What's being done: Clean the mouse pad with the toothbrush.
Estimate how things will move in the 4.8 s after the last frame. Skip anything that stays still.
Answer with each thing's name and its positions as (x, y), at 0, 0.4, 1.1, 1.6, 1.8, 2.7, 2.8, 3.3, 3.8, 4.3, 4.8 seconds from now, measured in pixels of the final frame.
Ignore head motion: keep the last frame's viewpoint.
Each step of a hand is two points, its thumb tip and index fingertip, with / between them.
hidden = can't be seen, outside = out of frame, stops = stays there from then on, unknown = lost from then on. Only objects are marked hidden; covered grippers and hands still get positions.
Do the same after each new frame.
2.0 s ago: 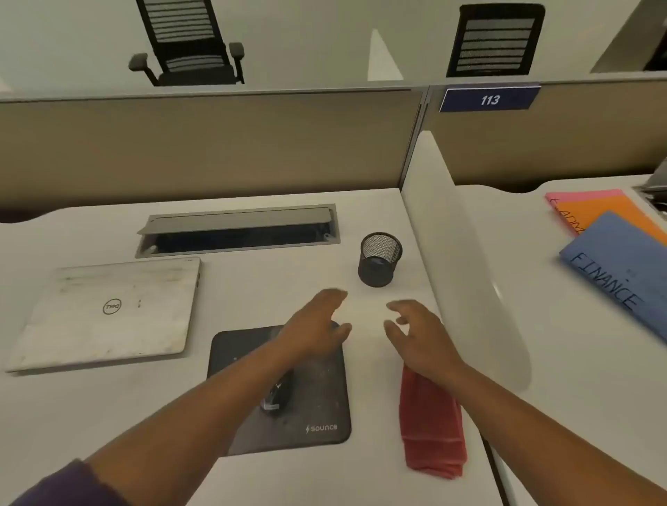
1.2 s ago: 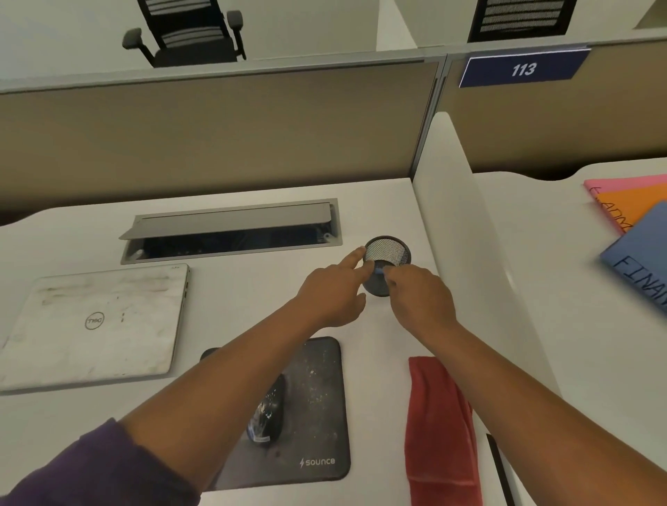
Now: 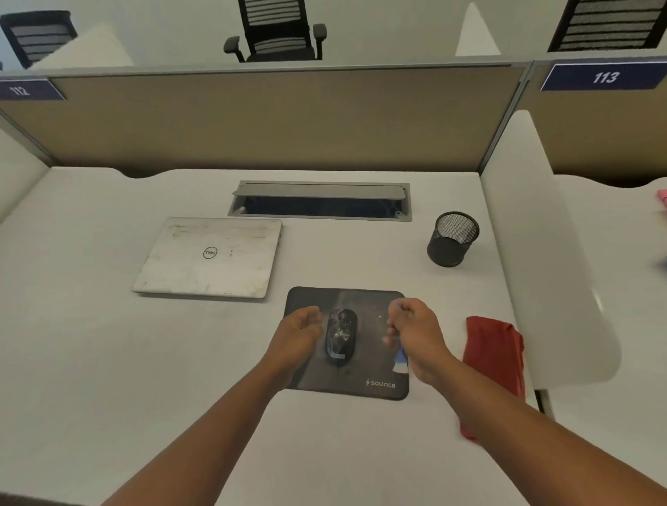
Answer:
small blue toothbrush: (399, 353) (372, 346) (307, 346) (248, 356) (250, 354) (382, 324) (374, 320) (368, 285) (368, 295) (375, 293) (364, 315)
black computer mouse: (341, 335) (341, 335) (282, 337) (225, 345) stops
left hand: (317, 327)/(318, 311) (324, 336)/(336, 331) (255, 339)/(267, 334) (199, 348)/(209, 337) (196, 346)/(202, 332) (325, 353)/(321, 328) stops
right hand: (393, 311)/(389, 313) (364, 339)/(355, 338) (295, 342)/(287, 333) (238, 350)/(235, 339) (241, 348)/(234, 341) (382, 317)/(376, 328) (375, 315)/(370, 319) (362, 287)/(353, 290) (371, 292)/(366, 294) (372, 295)/(367, 296) (374, 308)/(370, 315)

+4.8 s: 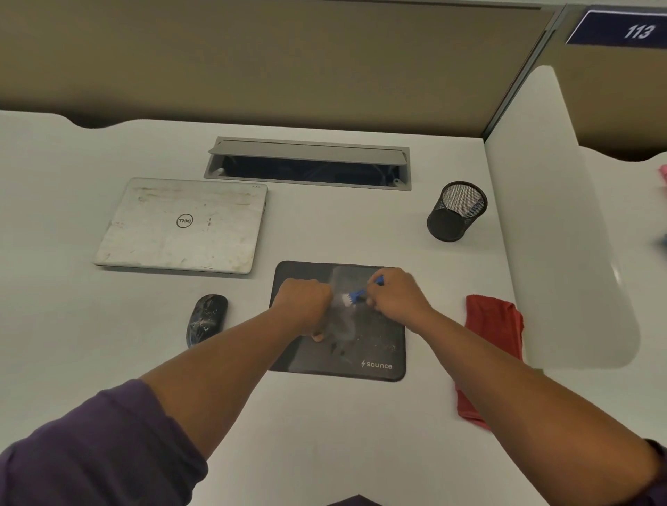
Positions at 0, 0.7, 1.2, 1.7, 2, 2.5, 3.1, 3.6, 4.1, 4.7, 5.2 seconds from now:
small blue toothbrush: (362, 293) (356, 282) (377, 267) (365, 271) (367, 270) (374, 268) (383, 265) (392, 271) (402, 292) (415, 286) (411, 292)
left hand: (316, 331)/(311, 311) (316, 332)/(311, 311) (316, 330)/(329, 279) (315, 329)/(322, 293) (314, 331)/(324, 288) (314, 333)/(325, 288) (314, 336)/(324, 292) (313, 333)/(325, 292) (312, 335)/(321, 297) stops
right hand: (372, 286)/(368, 294) (367, 273)/(369, 287) (393, 273)/(392, 277) (368, 274)/(372, 280) (376, 269)/(381, 277) (400, 265)/(402, 267) (393, 264)/(397, 269) (401, 270)/(402, 274) (405, 294)/(410, 298) (414, 288)/(409, 288) (412, 288)/(407, 289)

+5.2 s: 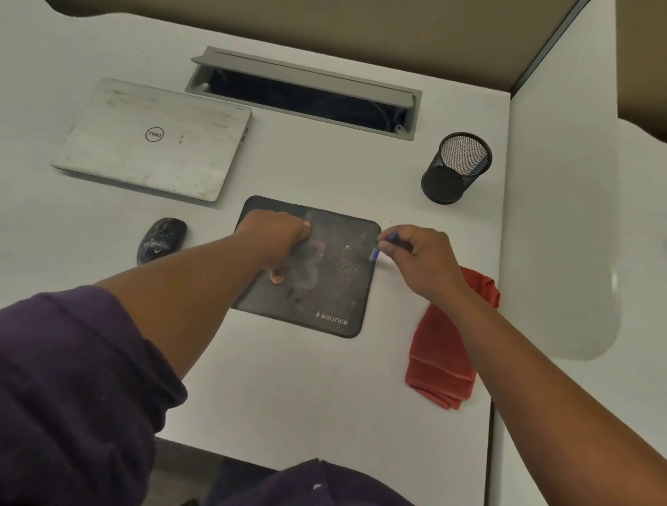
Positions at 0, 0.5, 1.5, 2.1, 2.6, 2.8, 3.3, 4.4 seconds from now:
small blue toothbrush: (381, 247) (375, 268) (367, 287) (363, 295) (364, 301) (353, 299) (348, 319) (332, 284)
right hand: (384, 243)/(378, 244) (378, 258)/(374, 264) (365, 296)/(362, 302) (368, 295)/(360, 296) (359, 305)/(357, 312) (355, 303)/(346, 305) (344, 314)/(339, 319) (327, 285)/(321, 285)

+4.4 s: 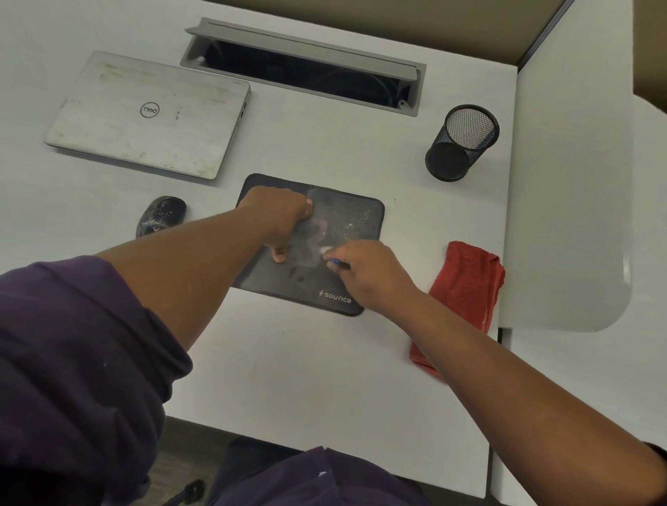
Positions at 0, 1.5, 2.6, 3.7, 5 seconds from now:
small blue toothbrush: (335, 261) (336, 242) (353, 247) (359, 229) (342, 216)
right hand: (330, 262)/(323, 262) (339, 239)/(337, 247) (348, 248)/(344, 253) (364, 219)/(362, 226) (339, 219)/(332, 223)

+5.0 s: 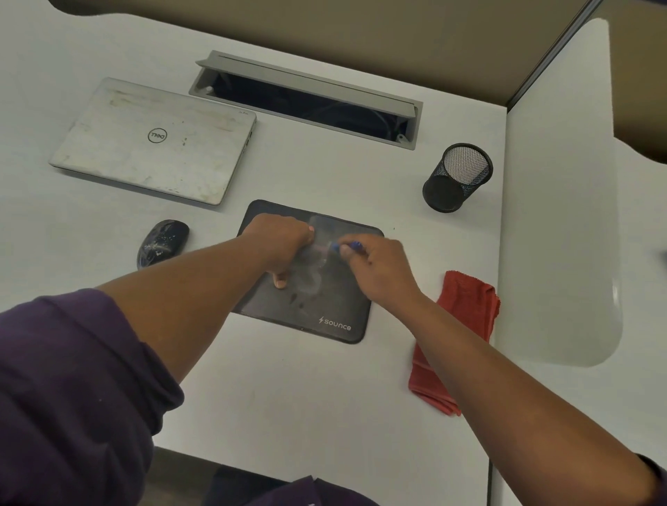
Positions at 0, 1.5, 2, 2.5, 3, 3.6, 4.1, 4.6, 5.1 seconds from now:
small blue toothbrush: (345, 246) (307, 296) (340, 304) (348, 312) (366, 313) (327, 281) (296, 300) (321, 314) (331, 304)
right hand: (343, 249)/(336, 252) (319, 285)/(317, 296) (339, 298)/(337, 307) (348, 308)/(344, 315) (366, 312)/(365, 319) (325, 282)/(318, 282) (298, 304)/(298, 314) (324, 312)/(332, 322) (335, 306)/(343, 315)

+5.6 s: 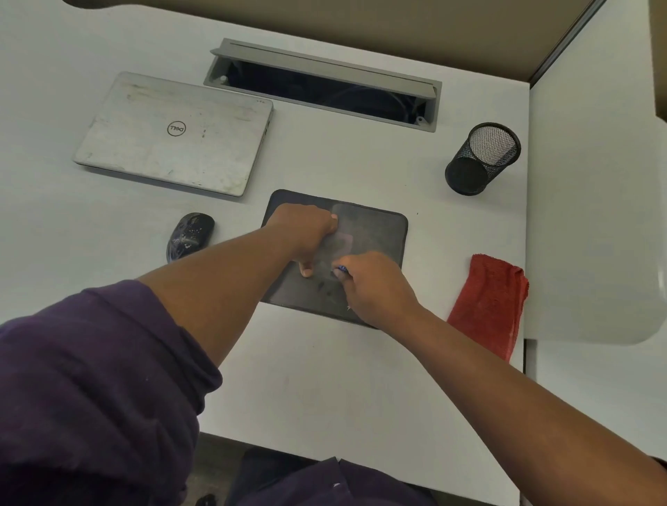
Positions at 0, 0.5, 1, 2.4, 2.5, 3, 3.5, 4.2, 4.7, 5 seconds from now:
small blue toothbrush: (342, 271) (314, 284) (352, 284) hidden hidden (408, 212) (399, 223) (376, 263) (397, 288) (406, 281)
right hand: (337, 274)/(342, 288) (313, 293)/(304, 294) (351, 281)/(351, 290) (395, 223)/(392, 228) (404, 216)/(401, 225) (408, 213)/(397, 218) (390, 226)/(387, 238) (374, 264)/(367, 267) (391, 297)/(391, 306) (398, 278)/(395, 287)

